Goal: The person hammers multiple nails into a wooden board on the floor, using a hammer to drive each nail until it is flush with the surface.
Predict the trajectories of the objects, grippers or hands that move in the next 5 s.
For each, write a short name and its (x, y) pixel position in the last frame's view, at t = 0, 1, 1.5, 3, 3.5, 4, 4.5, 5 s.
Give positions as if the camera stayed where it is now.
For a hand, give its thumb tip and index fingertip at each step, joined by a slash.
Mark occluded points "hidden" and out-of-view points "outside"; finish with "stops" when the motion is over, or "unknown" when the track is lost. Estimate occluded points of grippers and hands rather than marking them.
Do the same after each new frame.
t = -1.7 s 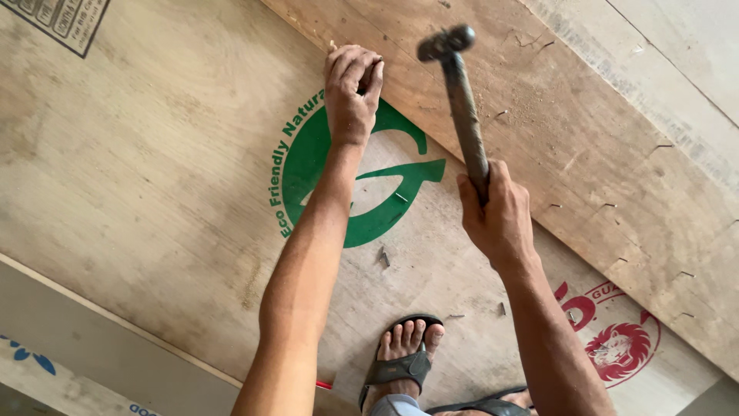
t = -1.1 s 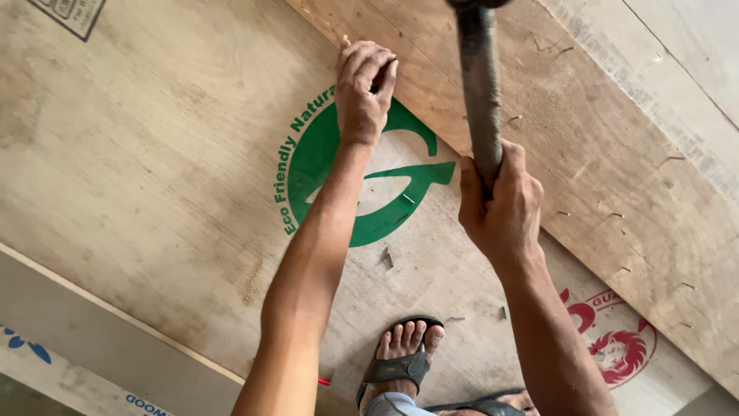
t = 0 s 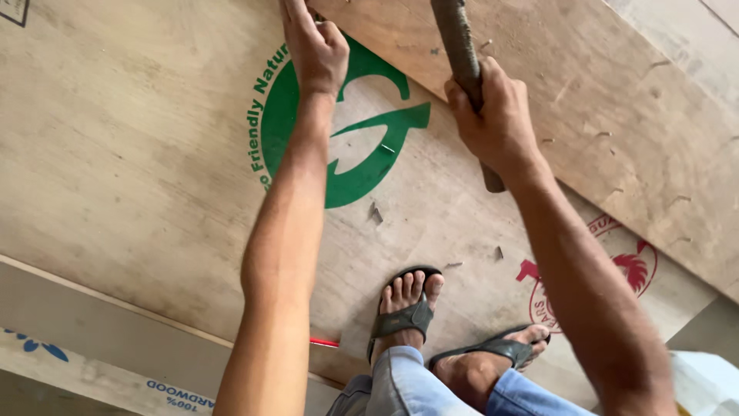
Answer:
ball-peen hammer with wooden handle: (464, 64) (701, 226) (701, 224) outside outside outside stops
left hand: (313, 19)/outside (424, 264)/(423, 259) (419, 241)/(424, 230) outside outside outside outside outside
right hand: (454, 87)/(467, 88) (686, 272)/(702, 273) (682, 265)/(696, 260) outside outside outside stops

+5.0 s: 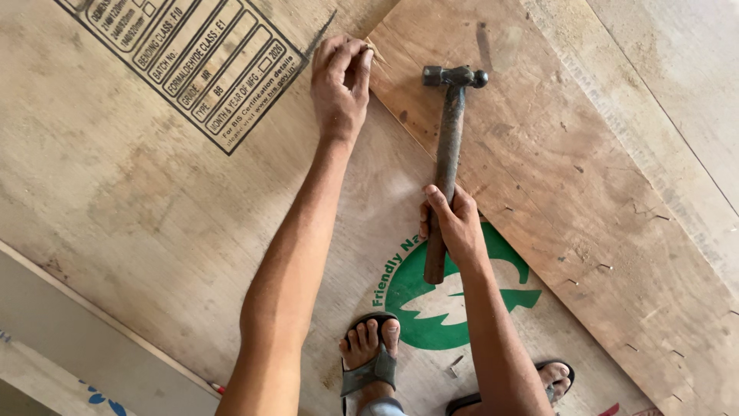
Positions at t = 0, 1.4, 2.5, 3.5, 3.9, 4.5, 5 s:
ball-peen hammer with wooden handle: (447, 169) (446, 169) (448, 170) (455, 129) (449, 127) (471, 144) (472, 157)
small steel nail: (368, 46) (369, 48) (374, 49) (380, 60) (381, 60) hidden hidden
left hand: (369, 52)/(367, 48) (372, 54)/(369, 48) (376, 54)/(372, 51) (383, 66)/(378, 62) (380, 67)/(374, 61) (356, 111)/(361, 68) (357, 106)/(367, 69)
right hand: (429, 187)/(426, 197) (429, 188)/(427, 201) (432, 193)/(427, 199) (441, 165)/(459, 152) (443, 163)/(458, 160) (435, 166)/(449, 163) (465, 189)/(472, 187)

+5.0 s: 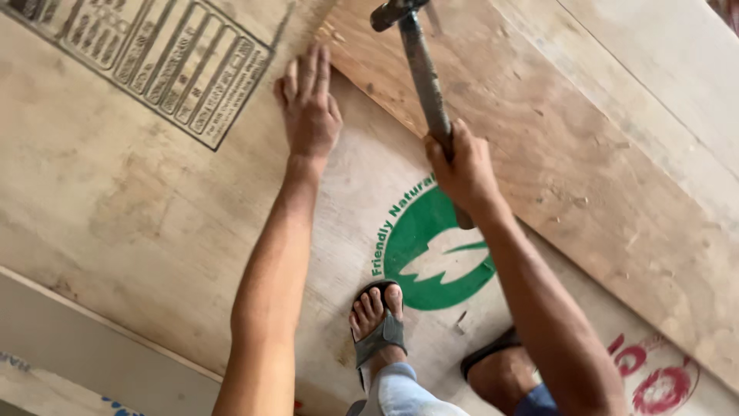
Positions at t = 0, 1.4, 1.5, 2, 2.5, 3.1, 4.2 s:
ball-peen hammer with wooden handle: (434, 110) (624, 322) (635, 335) (705, 388) (696, 305) (546, 169) (456, 19)
small steel nail: hidden hidden hidden hidden (574, 266) outside outside
left hand: (321, 89)/(322, 49) (507, 345)/(513, 345) (514, 343)/(522, 346) (544, 354)/(556, 355) (564, 265)/(569, 260) outside outside

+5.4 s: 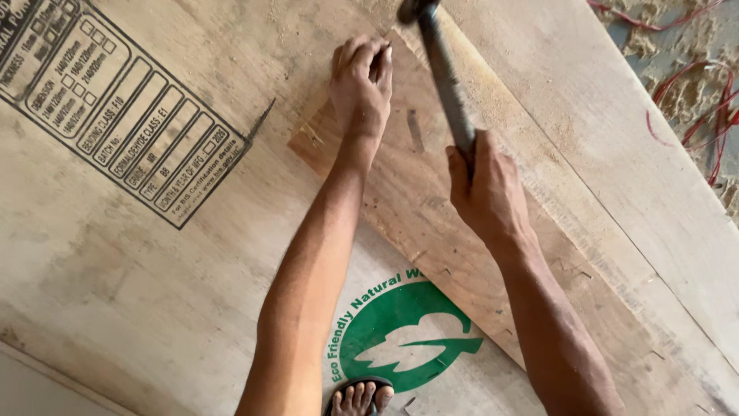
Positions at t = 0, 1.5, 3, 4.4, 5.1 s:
ball-peen hammer with wooden handle: (455, 110) (602, 310) (484, 219) (400, 88) (435, 122)
left hand: (386, 49)/(383, 43) (429, 138)/(422, 118) (332, 81)/(333, 77) (346, 72)/(318, 48) (350, 85)/(294, 39)
right hand: (449, 156)/(463, 157) (580, 325)/(591, 332) (471, 249)/(474, 253) (403, 136)/(418, 129) (388, 151)/(400, 147)

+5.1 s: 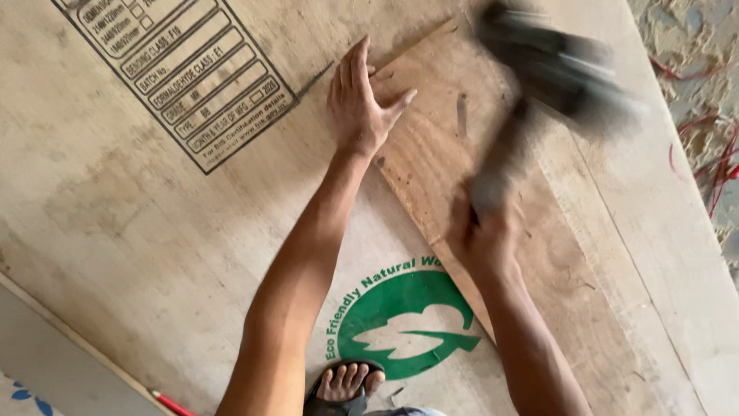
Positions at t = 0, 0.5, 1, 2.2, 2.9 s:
ball-peen hammer with wooden handle: (505, 156) (493, 218) (605, 391) outside (532, 238)
small steel nail: hidden hidden hidden (578, 389) (435, 7)
left hand: (408, 91)/(360, 36) (382, 68)/(359, 41) (516, 362)/(533, 361) (569, 389)/(580, 389) (432, 17)/(430, 10)
right hand: (446, 178)/(460, 175) (481, 252)/(488, 255) (583, 411)/outside outside (507, 264)/(511, 272)

